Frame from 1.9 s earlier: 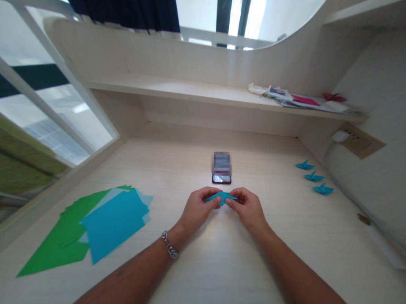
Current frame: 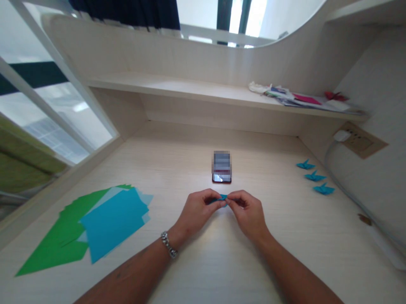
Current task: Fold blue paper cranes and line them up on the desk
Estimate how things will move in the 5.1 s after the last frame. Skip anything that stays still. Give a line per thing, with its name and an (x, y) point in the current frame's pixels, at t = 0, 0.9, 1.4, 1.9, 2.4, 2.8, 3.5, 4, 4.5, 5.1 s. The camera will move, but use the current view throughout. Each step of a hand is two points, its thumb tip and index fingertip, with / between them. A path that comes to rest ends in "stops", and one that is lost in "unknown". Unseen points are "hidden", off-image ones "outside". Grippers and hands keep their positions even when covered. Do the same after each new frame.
partly folded blue paper crane: (223, 198) (223, 202) (223, 201) (225, 202) (224, 200) (223, 198) (224, 201) (224, 201) (223, 207) (224, 208)
left hand: (225, 203)/(224, 202) (224, 201)/(217, 194) (223, 198)/(221, 193) (225, 205)/(223, 199) (224, 201)/(223, 195) (224, 198)/(223, 192) (224, 200)/(224, 197) (224, 201)/(224, 197) (224, 205)/(225, 202) (222, 206)/(225, 204)
right hand: (229, 200)/(227, 200) (224, 200)/(231, 190) (222, 206)/(228, 197) (226, 201)/(228, 195) (226, 201)/(225, 196) (227, 200)/(224, 194) (225, 202)/(226, 199) (226, 202)/(226, 200) (225, 205)/(224, 202) (226, 206)/(225, 202)

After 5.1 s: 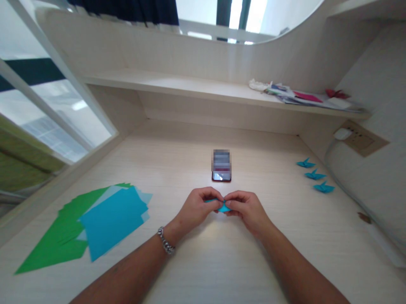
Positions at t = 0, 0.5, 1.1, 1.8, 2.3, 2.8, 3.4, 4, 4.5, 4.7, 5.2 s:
partly folded blue paper crane: (224, 207) (224, 204) (223, 203) (223, 205) (223, 207) (225, 204) (221, 195) (223, 200) (224, 206) stops
left hand: (222, 205)/(224, 203) (222, 202)/(224, 200) (220, 198)/(224, 197) (224, 197)/(224, 197) (223, 202)/(220, 194) (223, 198)/(223, 192) (219, 193)/(219, 188) (221, 196)/(221, 189) (224, 203)/(225, 201) stops
right hand: (226, 205)/(224, 200) (227, 202)/(226, 198) (225, 199)/(226, 198) (224, 201)/(225, 200) (224, 202)/(231, 195) (228, 201)/(230, 194) (230, 196)/(225, 192) (225, 198)/(223, 197) (224, 204)/(223, 201) stops

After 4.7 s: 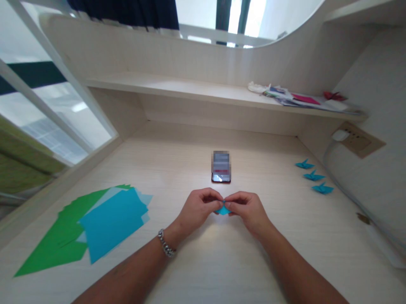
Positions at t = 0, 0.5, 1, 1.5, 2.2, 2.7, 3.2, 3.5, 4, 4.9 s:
partly folded blue paper crane: (224, 209) (223, 208) (225, 208) (225, 206) (225, 207) (225, 208) (225, 208) (224, 208) (221, 204) (225, 199)
left hand: (223, 205)/(224, 203) (221, 205)/(224, 203) (223, 205)/(225, 203) (223, 204)/(224, 201) (224, 204)/(223, 199) (224, 202)/(222, 198) (223, 203)/(219, 196) (220, 201)/(217, 193) (216, 189)/(216, 183) (224, 200)/(220, 194)

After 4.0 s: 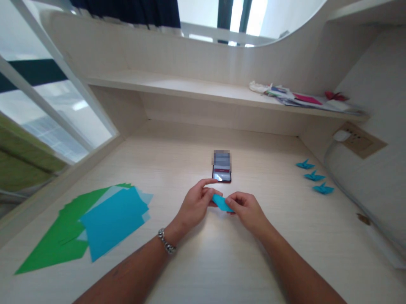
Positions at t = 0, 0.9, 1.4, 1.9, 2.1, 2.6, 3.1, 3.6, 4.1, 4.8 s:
left hand: (217, 188)/(217, 182) (224, 200)/(221, 194) (224, 199)/(224, 194) (224, 201)/(225, 200) (224, 202)/(224, 201) (223, 206)/(225, 204) (222, 206)/(225, 204) (222, 207)/(226, 204) (225, 205)/(222, 198) (222, 199)/(223, 194)
right hand: (226, 200)/(225, 206) (227, 200)/(231, 195) (229, 199)/(225, 195) (226, 202)/(224, 198) (226, 203)/(224, 200) (226, 206)/(225, 202) (227, 204)/(225, 202) (226, 204)/(225, 203) (226, 205)/(231, 199) (231, 198)/(232, 194)

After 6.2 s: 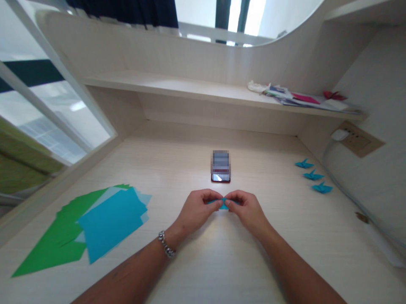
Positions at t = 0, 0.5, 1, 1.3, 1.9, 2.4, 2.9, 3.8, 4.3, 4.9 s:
partly folded blue paper crane: (224, 203) (225, 206) (224, 207) (224, 205) (224, 208) (223, 209) (228, 192) (223, 190) stops
left hand: (224, 202)/(225, 201) (220, 206)/(224, 204) (223, 206)/(223, 203) (222, 204)/(222, 200) (224, 205)/(218, 197) (222, 205)/(219, 195) (221, 193)/(220, 189) (223, 197)/(227, 194) stops
right hand: (225, 203)/(224, 201) (226, 205)/(225, 201) (226, 205)/(224, 204) (228, 203)/(224, 203) (226, 205)/(228, 201) (227, 206)/(223, 202) (234, 192)/(233, 190) (225, 200)/(224, 195) stops

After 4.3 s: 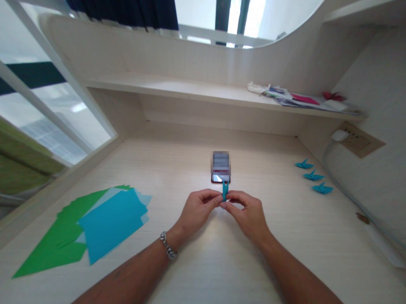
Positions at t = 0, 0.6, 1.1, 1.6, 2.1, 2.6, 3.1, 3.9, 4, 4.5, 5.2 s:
right hand: (223, 204)/(223, 197) (224, 204)/(224, 199) (226, 201)/(223, 196) (228, 202)/(221, 196) stops

